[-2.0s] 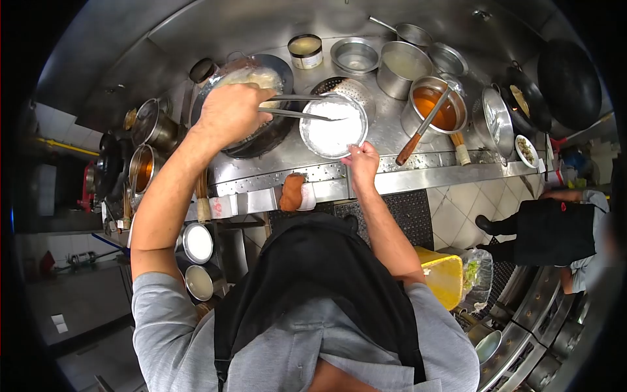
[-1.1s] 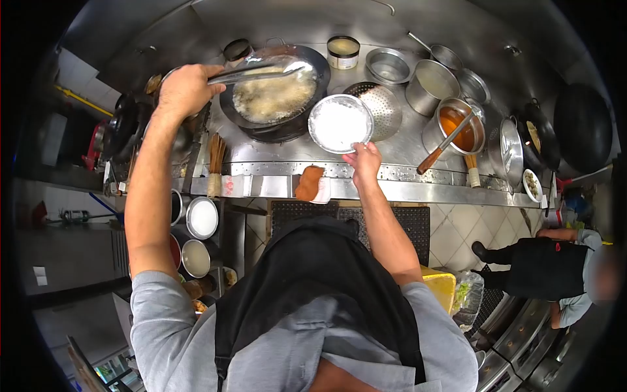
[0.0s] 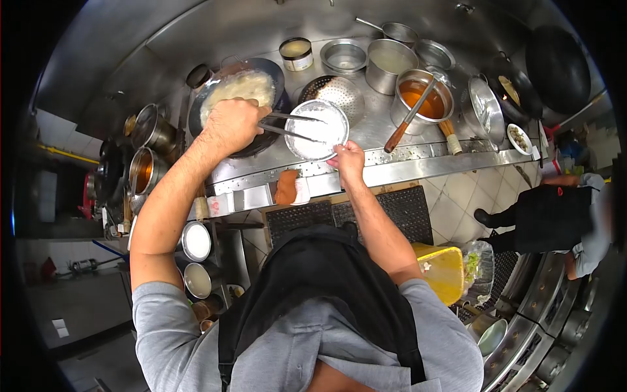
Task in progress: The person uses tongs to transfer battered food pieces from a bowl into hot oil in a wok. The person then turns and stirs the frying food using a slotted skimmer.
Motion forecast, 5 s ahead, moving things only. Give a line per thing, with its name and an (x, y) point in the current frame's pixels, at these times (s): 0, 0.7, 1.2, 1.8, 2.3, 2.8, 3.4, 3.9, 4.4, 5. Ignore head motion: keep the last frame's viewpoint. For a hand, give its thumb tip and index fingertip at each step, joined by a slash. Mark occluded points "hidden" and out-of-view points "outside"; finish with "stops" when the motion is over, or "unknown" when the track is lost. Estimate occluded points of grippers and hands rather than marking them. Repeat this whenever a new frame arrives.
metal tongs: (287, 124) (293, 77) (275, 39) (312, 101) (304, 99) (243, 55) (150, 76) (174, 110) (271, 116) (272, 97)
metal bowl of white batter: (316, 130) (337, 120) (336, 122) (344, 120) (342, 117) (327, 120) (326, 123) (324, 128) (323, 124) (326, 123)
clump of battered food strips: hidden (347, 82) (353, 43) (361, 103) (355, 103) (323, 53) (203, 56) hidden hidden hidden
left hand: (258, 132)/(264, 111) (253, 90)/(257, 67) (227, 57)/(230, 28) (278, 116)/(279, 92) (267, 114)/(270, 89) (195, 79)/(197, 45) (126, 101)/(120, 83) (164, 128)/(158, 119) (241, 132)/(245, 106) (240, 113)/(243, 89)
right hand: (335, 146)/(334, 148) (355, 134)/(353, 135) (352, 135)/(351, 136) (359, 137)/(358, 139) (358, 134)/(358, 137) (344, 136)/(343, 136) (342, 139)/(342, 138) (340, 146)/(340, 145) (341, 143)/(343, 147) (342, 141)/(343, 143)

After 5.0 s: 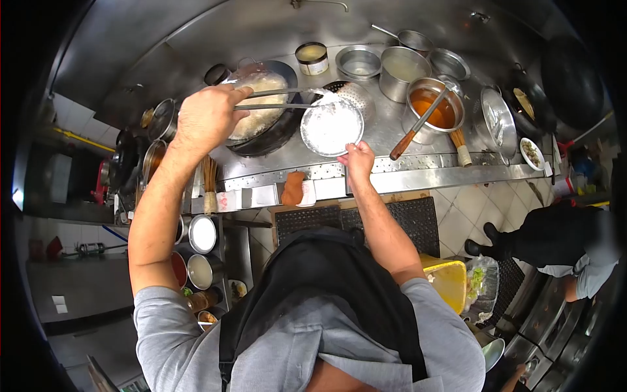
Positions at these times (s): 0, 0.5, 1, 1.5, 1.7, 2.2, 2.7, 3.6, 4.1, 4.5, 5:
metal tongs: (274, 99) (194, 52) (166, 58) (218, 111) (219, 124) (269, 140) (257, 112) (184, 47) (195, 81) (200, 90) (281, 137)
metal bowl of white batter: (332, 126) (309, 121) (319, 130) (341, 141) (339, 140) (329, 133) (334, 129) (312, 121) (329, 129) stops
clump of battered food strips: (327, 99) (270, 41) (224, 42) (252, 101) hidden hidden hidden hidden hidden hidden hidden
clump of battered food strips: hidden hidden hidden hidden hidden hidden (309, 104) (268, 26) (236, 68) hidden hidden
left hand: (244, 113)/(247, 90) (154, 88)/(151, 65) (144, 86)/(137, 72) (203, 132)/(198, 120) (205, 146)/(198, 135) (242, 155)/(242, 135) (227, 132)/(227, 109) (147, 83)/(142, 60) (173, 100)/(168, 86) (187, 111)/(179, 100) (255, 151)/(258, 130)
right hand: (347, 145)/(348, 147) (327, 136)/(325, 136) (333, 147)/(333, 147) (356, 161)/(357, 165) (354, 160)/(356, 164) (345, 152)/(346, 158) (348, 149)/(348, 150) (327, 139)/(327, 139) (344, 147)/(343, 147) (348, 149)/(348, 149) (347, 148)/(349, 152)

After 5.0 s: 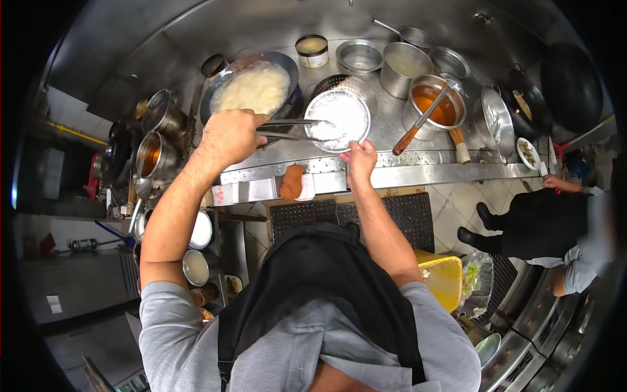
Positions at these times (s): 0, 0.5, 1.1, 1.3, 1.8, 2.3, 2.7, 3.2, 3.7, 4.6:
metal tongs: (287, 129) (286, 122) (284, 114) (281, 113) (260, 91) (269, 105) (228, 75) (129, 50) (167, 93) (225, 105)
metal bowl of white batter: (337, 121) (340, 119) (339, 121) (335, 120) (330, 121) (324, 121) (318, 118) (317, 118) (330, 123) (325, 122)
clump of battered food strips: hidden hidden hidden hidden hidden hidden (311, 76) (250, 29) (213, 79) hidden
left hand: (260, 143)/(263, 121) (255, 139)/(260, 113) (250, 129)/(255, 105) (250, 127)/(256, 104) (221, 111)/(224, 84) (233, 121)/(237, 97) (184, 99)/(186, 71) (109, 78)/(104, 57) (147, 115)/(141, 101) (201, 127)/(198, 107)
right hand: (351, 142)/(353, 147) (354, 142)/(354, 143) (354, 143)/(354, 147) (351, 143)/(352, 146) (346, 142)/(347, 146) (342, 142)/(341, 143) (336, 138)/(337, 139) (335, 138)/(336, 136) (345, 144)/(346, 142) (343, 141)/(342, 144)

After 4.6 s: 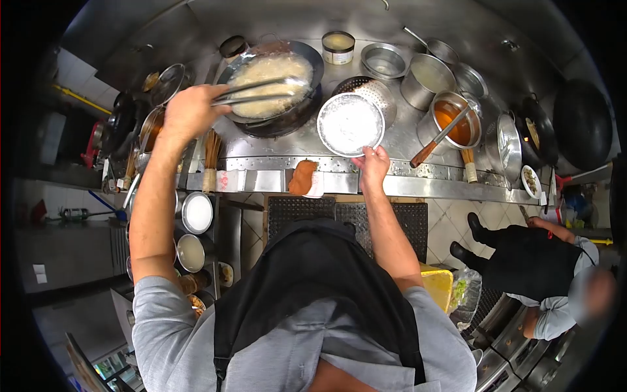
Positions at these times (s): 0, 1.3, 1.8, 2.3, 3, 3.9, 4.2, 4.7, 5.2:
metal tongs: (255, 91) (182, 15) (187, 55) (217, 66) (313, 145) (200, 14) (200, 9) (226, 20) (235, 40)
metal bowl of white batter: (351, 124) (327, 118) (360, 149) (365, 152) (360, 151) (327, 117) (339, 126) (358, 142) (362, 155)
clump of battered food strips: hidden (226, 13) (220, 49) hidden hidden hidden hidden hidden hidden
clump of battered food strips: hidden hidden hidden hidden hidden (285, 25) (266, 14) (259, 22) (258, 44)
left hand: (226, 110)/(224, 88) (153, 33)/(153, 20) (169, 70)/(168, 60) (194, 87)/(191, 73) (280, 150)/(292, 129) (165, 33)/(165, 6) (170, 25)/(169, 6) (205, 32)/(204, 19) (221, 55)/(219, 46)
right hand: (365, 147)/(364, 150) (336, 141)/(337, 138) (365, 175)/(367, 172) (375, 181)/(376, 176) (370, 176)/(371, 177) (341, 140)/(342, 138) (350, 149)/(354, 148) (366, 167)/(368, 165) (367, 181)/(369, 178)

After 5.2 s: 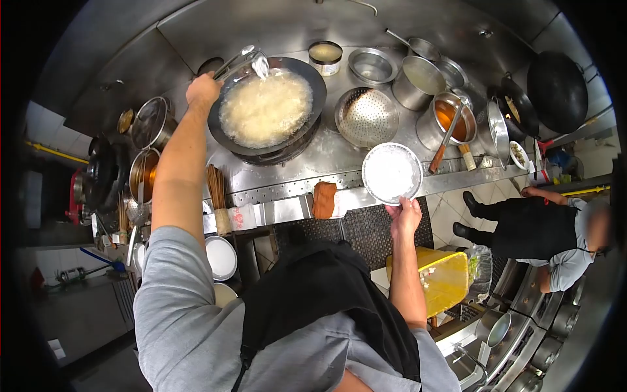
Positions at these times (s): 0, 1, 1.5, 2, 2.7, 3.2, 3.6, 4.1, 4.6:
metal tongs: (233, 64) (383, 155) (350, 115) (208, 126) (358, 174) (331, 122) (262, 137) (343, 151) (364, 153)
metal bowl of white batter: (392, 173) (391, 164) (383, 162) (381, 162) (380, 162) (383, 160) (378, 161) (373, 161) (382, 162)
small battered food piece: hidden hidden (418, 127) (241, 123) hidden hidden hidden hidden hidden
small battered food piece: hidden hidden hidden hidden hidden (393, 130) (293, 134) hidden hidden
left hand: (220, 83)/(214, 72) (354, 160)/(365, 137) (305, 134)/(305, 101) (195, 145)/(189, 131) (328, 179)/(338, 154) (292, 137)/(294, 105) (238, 150)/(234, 131) (313, 162)/(321, 134) (332, 161)/(339, 134)
right hand: (402, 197)/(402, 193) (405, 185)/(406, 189) (397, 182)/(397, 180) (396, 182)/(396, 181) (395, 181)/(396, 184) (396, 179)/(397, 182) (392, 181)/(392, 181) (389, 181)/(389, 182) (396, 181)/(395, 181)

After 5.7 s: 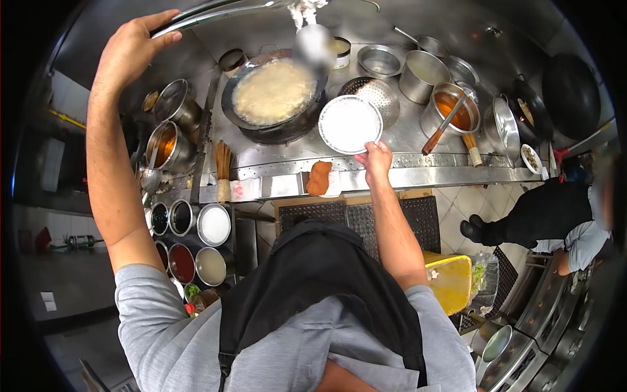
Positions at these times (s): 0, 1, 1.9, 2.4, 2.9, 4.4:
metal tongs: (216, 12) (296, 94) (217, 70) (207, 97) (304, 115) (292, 63)
metal bowl of white batter: (350, 124) (358, 128) (355, 128) (362, 130) (348, 125) (370, 135)
left hand: (174, 35)/(173, 12) (267, 102)/(272, 80) (192, 85)/(192, 66) (190, 113)/(185, 101) (276, 123)/(283, 100) (263, 75)/(261, 57)
right hand: (367, 143)/(367, 141) (373, 148)/(373, 149) (371, 147)/(370, 147) (377, 150)/(377, 151) (365, 145)/(365, 148) (384, 156)/(384, 155)

